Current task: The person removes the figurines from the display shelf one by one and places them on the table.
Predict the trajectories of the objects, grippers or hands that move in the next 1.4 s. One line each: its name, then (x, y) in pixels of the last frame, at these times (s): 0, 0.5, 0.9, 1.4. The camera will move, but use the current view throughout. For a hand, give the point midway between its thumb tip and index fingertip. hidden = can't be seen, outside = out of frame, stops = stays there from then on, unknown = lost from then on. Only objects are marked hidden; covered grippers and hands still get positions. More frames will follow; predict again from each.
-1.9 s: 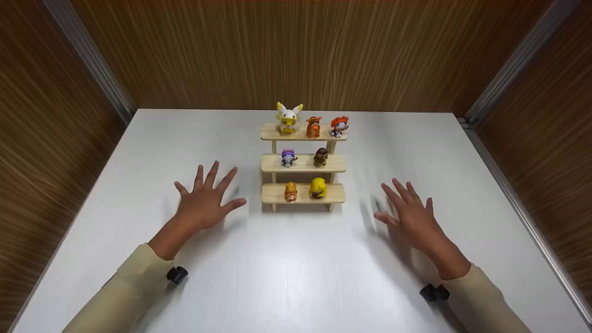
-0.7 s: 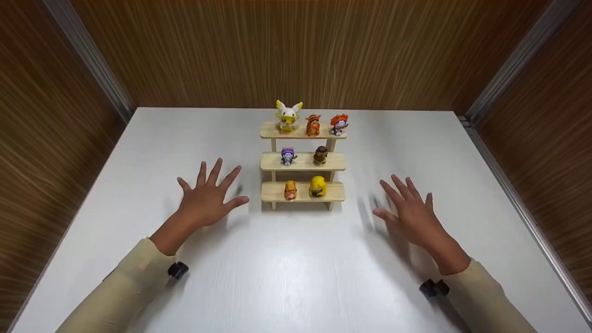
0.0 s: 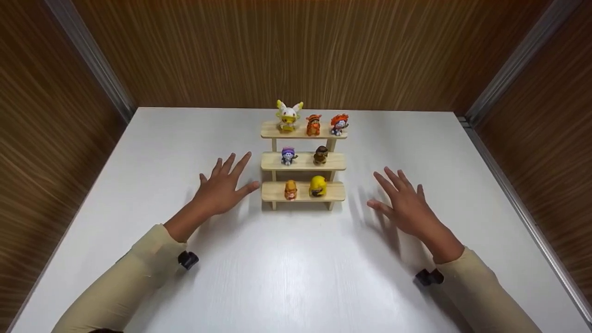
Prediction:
left hand: (260, 166) (267, 148) (271, 137) (275, 133)
right hand: (377, 186) (367, 178) unknown

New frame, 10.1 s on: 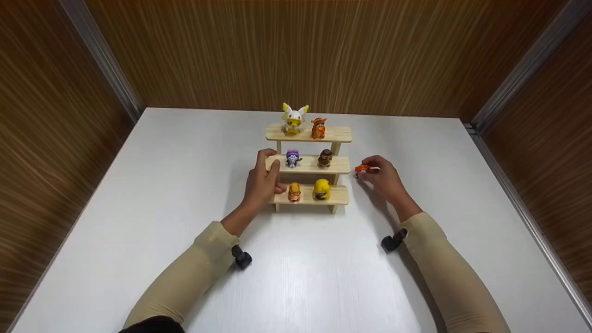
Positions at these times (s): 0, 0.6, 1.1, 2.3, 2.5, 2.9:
right hand: (365, 168) (364, 167) (364, 161) (363, 126) (361, 123) (354, 117)

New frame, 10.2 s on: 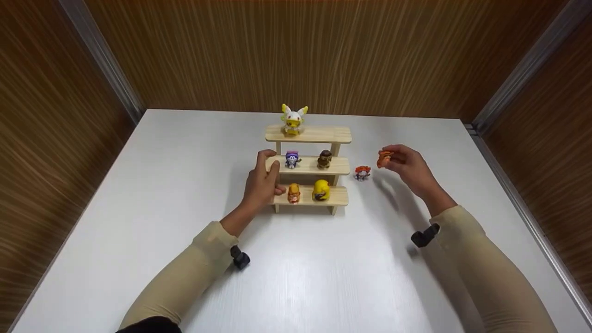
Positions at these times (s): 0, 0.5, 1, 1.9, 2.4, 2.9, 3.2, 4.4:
orange figurine with hat: (384, 159) (382, 165) (381, 171) (378, 175) stops
right hand: (387, 154) (385, 159) (384, 166) (380, 171) (379, 171) (385, 163) (388, 154) (373, 137)

